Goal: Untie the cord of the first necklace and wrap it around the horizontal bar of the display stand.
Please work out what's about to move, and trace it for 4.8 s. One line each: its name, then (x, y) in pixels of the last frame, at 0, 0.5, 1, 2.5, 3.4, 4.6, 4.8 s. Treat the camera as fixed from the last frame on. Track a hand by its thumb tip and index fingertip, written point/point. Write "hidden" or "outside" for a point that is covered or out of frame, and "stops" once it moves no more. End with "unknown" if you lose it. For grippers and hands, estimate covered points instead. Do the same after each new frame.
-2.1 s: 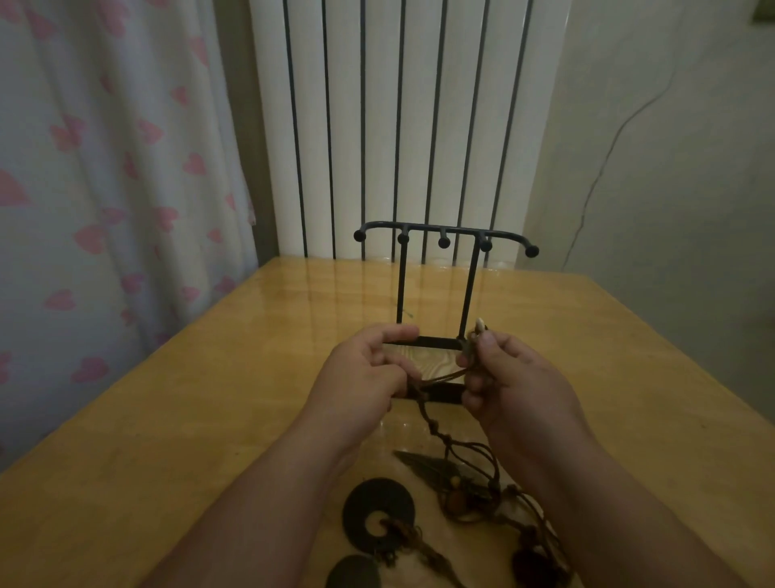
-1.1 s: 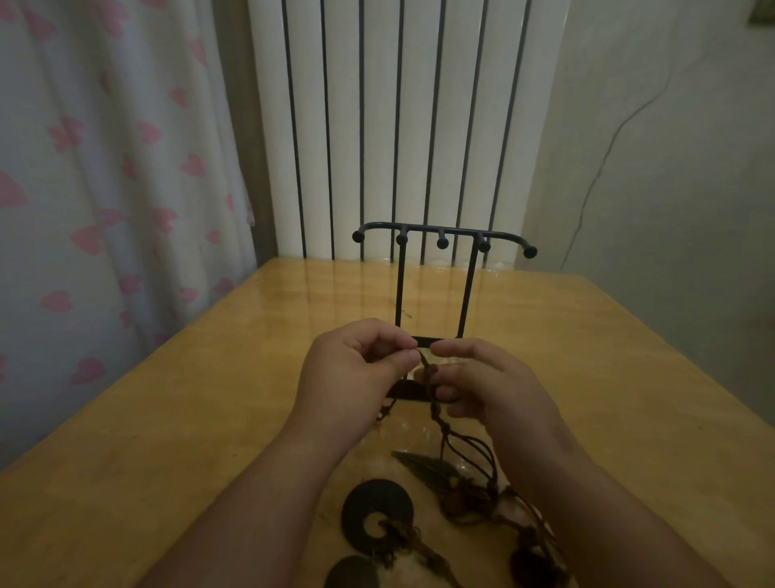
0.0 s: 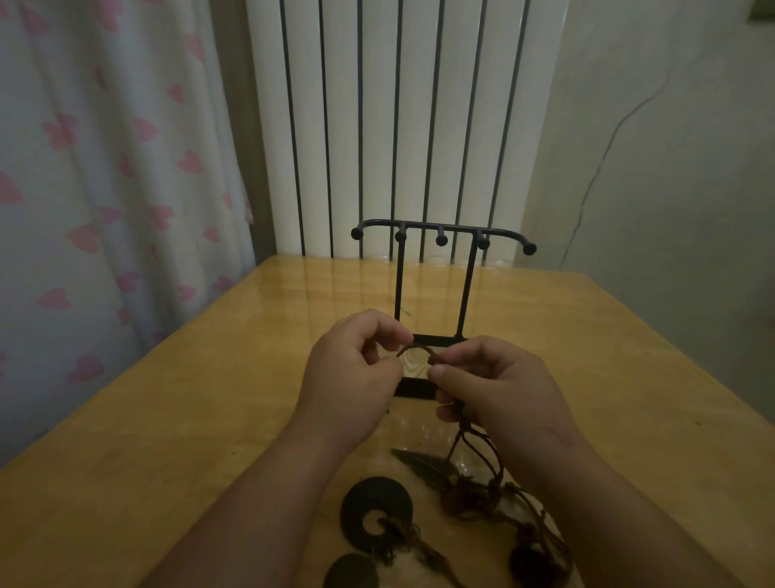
brown cord necklace with leaf pendant: (465, 428) (470, 428) (471, 427) (454, 424) (450, 424) stops
left hand: (398, 356)/(416, 339) (425, 352)/(436, 359) (423, 348)/(434, 362) (419, 345)/(431, 365) (420, 348)/(430, 372) (412, 355)/(421, 375) (408, 351)/(419, 374)
right hand: (433, 368)/(432, 362) (430, 366)/(427, 364) (440, 358)/(434, 359) (434, 366)/(429, 355) (437, 356)/(429, 360) (455, 369)/(439, 341) (465, 374)/(447, 349)

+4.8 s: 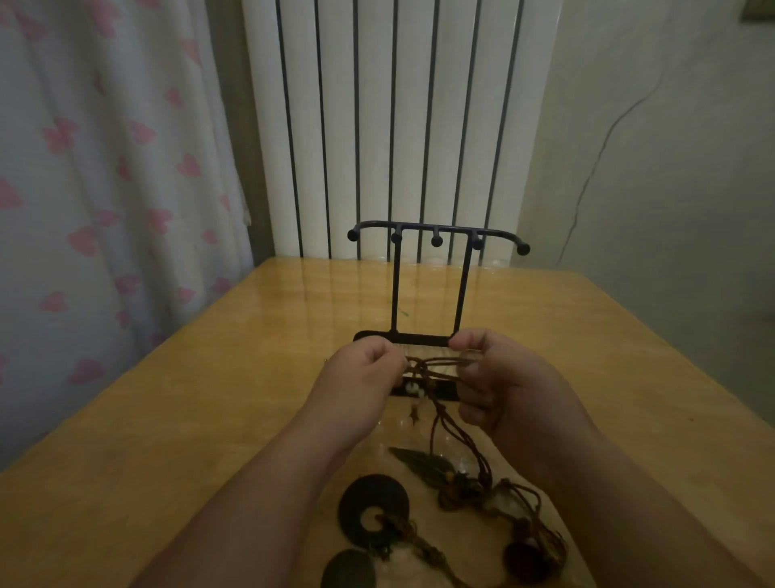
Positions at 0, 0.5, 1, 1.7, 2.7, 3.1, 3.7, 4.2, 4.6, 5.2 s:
brown cord necklace with leaf pendant: (444, 418) (447, 414) (449, 416) (449, 424) (448, 416) (446, 415) (473, 434) (475, 446) (467, 442) (466, 446)
left hand: (404, 350)/(414, 373) (398, 346)/(410, 358) (399, 358)/(398, 348) (406, 353)/(410, 344) (418, 356)/(436, 340) (415, 350)/(429, 333) (401, 341)/(412, 327) (390, 341)/(411, 333) (385, 347)/(393, 333) (421, 359)/(430, 353)
right hand: (460, 372)/(442, 348) (463, 343)/(450, 360) (437, 349)/(432, 375) (424, 374)/(426, 385) (473, 341)/(467, 332) (461, 356)/(428, 340) (425, 380)/(426, 369) (429, 374)/(421, 378) (442, 357)/(432, 360) (436, 356)/(432, 357)

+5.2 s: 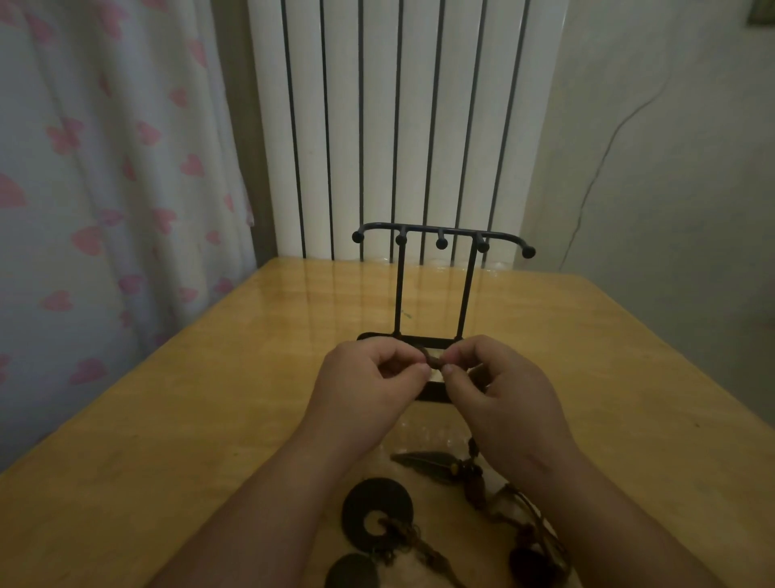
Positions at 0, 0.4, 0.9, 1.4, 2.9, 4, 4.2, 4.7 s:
brown cord necklace with leaf pendant: (471, 451) (470, 455) (468, 435) (484, 445) (454, 432) (459, 436) (459, 435) (463, 442)
left hand: (426, 362)/(434, 356) (423, 362)/(438, 360) (369, 354)/(389, 320) (398, 344)/(402, 335) (417, 357)/(423, 359) (425, 360)/(437, 354) (426, 362)/(442, 362) (424, 368)/(435, 375)
right hand: (441, 360)/(437, 361) (439, 364)/(431, 360) (459, 352)/(446, 353) (481, 366)/(469, 376) (434, 363)/(430, 364) (437, 360)/(426, 372) (433, 365)/(422, 378) (428, 370)/(422, 387)

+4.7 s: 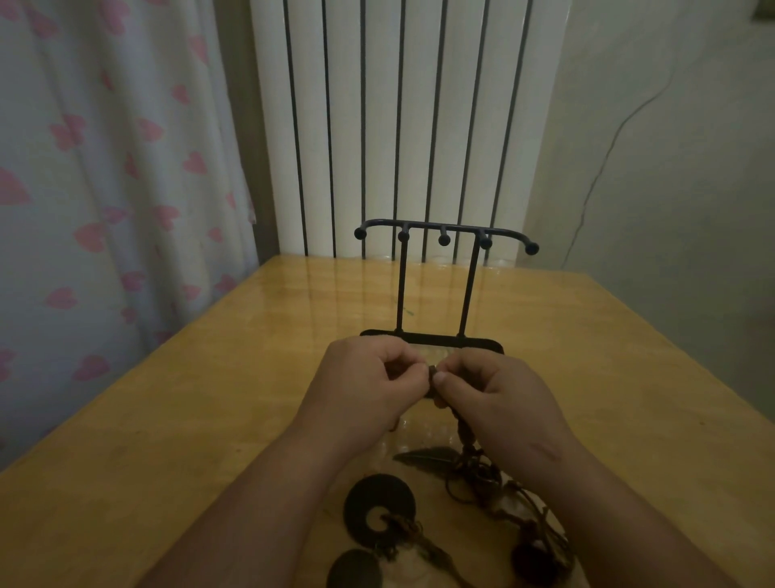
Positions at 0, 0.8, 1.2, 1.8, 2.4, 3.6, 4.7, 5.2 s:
brown cord necklace with leaf pendant: (466, 439) (447, 451) (445, 454) (448, 428) (440, 429) (437, 428) (444, 424) (447, 419)
left hand: (427, 365)/(438, 372) (433, 373)/(436, 388) (432, 381)/(434, 394) (425, 358)/(433, 372) (429, 364)/(435, 374) (420, 366)/(421, 380) (424, 363)/(428, 376) (418, 353)/(427, 371)
right hand: (431, 367)/(425, 384) (424, 379)/(424, 380) (420, 386)/(428, 387) (434, 366)/(435, 374) (434, 368)/(434, 371) (424, 372)/(422, 371) (436, 368)/(432, 366) (435, 356)/(430, 365)

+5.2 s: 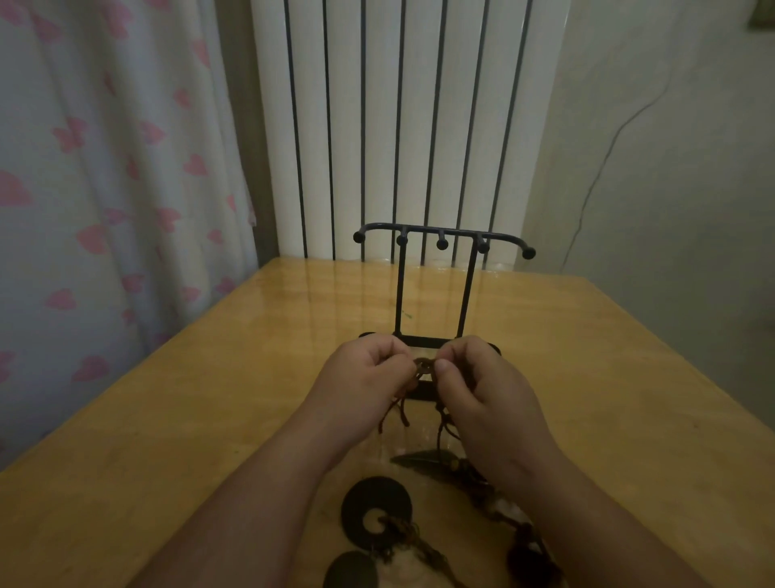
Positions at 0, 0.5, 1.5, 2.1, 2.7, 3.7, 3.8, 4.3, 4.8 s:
left hand: (415, 355)/(424, 373) (409, 352)/(420, 365) (415, 361)/(419, 378) (409, 356)/(418, 367) (408, 349)/(419, 355) (400, 353)/(410, 363) (404, 358)/(411, 364) (400, 357)/(416, 349) (398, 357)/(403, 332)
right hand: (432, 358)/(427, 367) (431, 367)/(429, 367) (445, 361)/(438, 335) (451, 349)/(443, 358) (461, 364)/(451, 348) (441, 347)/(432, 361) (442, 348)/(428, 359) (433, 359)/(425, 382) (479, 328)/(453, 350)

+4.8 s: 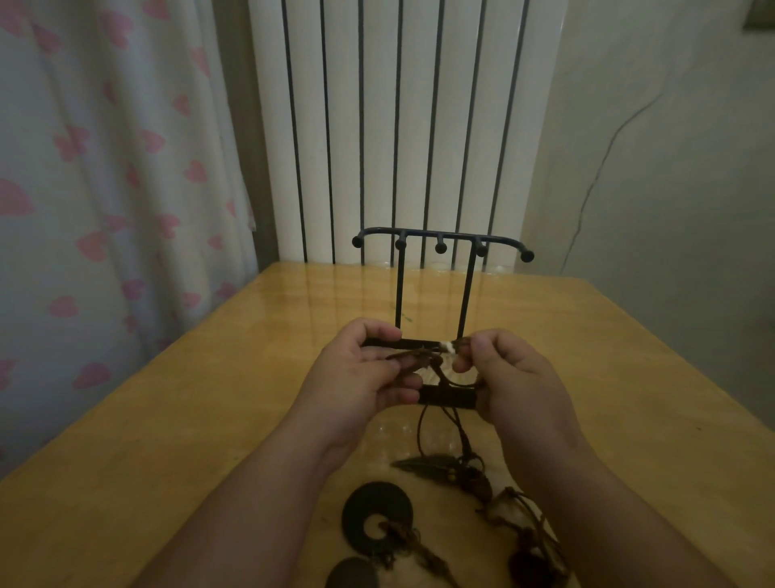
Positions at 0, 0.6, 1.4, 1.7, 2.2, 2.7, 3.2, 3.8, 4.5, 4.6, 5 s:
brown cord necklace with leaf pendant: (452, 417) (442, 421) (427, 428) (431, 426) (436, 413) (437, 414) (449, 423) (464, 419) stops
left hand: (398, 362)/(402, 336) (411, 360)/(429, 358) (415, 365)/(417, 354) (416, 365)/(428, 354) (416, 355)/(425, 345) (414, 351)/(423, 340) (397, 339)/(402, 328) (398, 346)/(409, 337) (426, 365)/(430, 364) (429, 365)/(433, 359) (428, 368)/(440, 368)
right hand: (478, 332)/(453, 354) (453, 363)/(444, 381) (490, 329)/(474, 341) (490, 328)/(474, 340) (464, 351)/(454, 322) (452, 362)/(426, 347) (423, 377)/(419, 361) (440, 376)/(425, 363) (438, 366)/(433, 362) (437, 366)/(432, 364) (440, 368)/(428, 372)

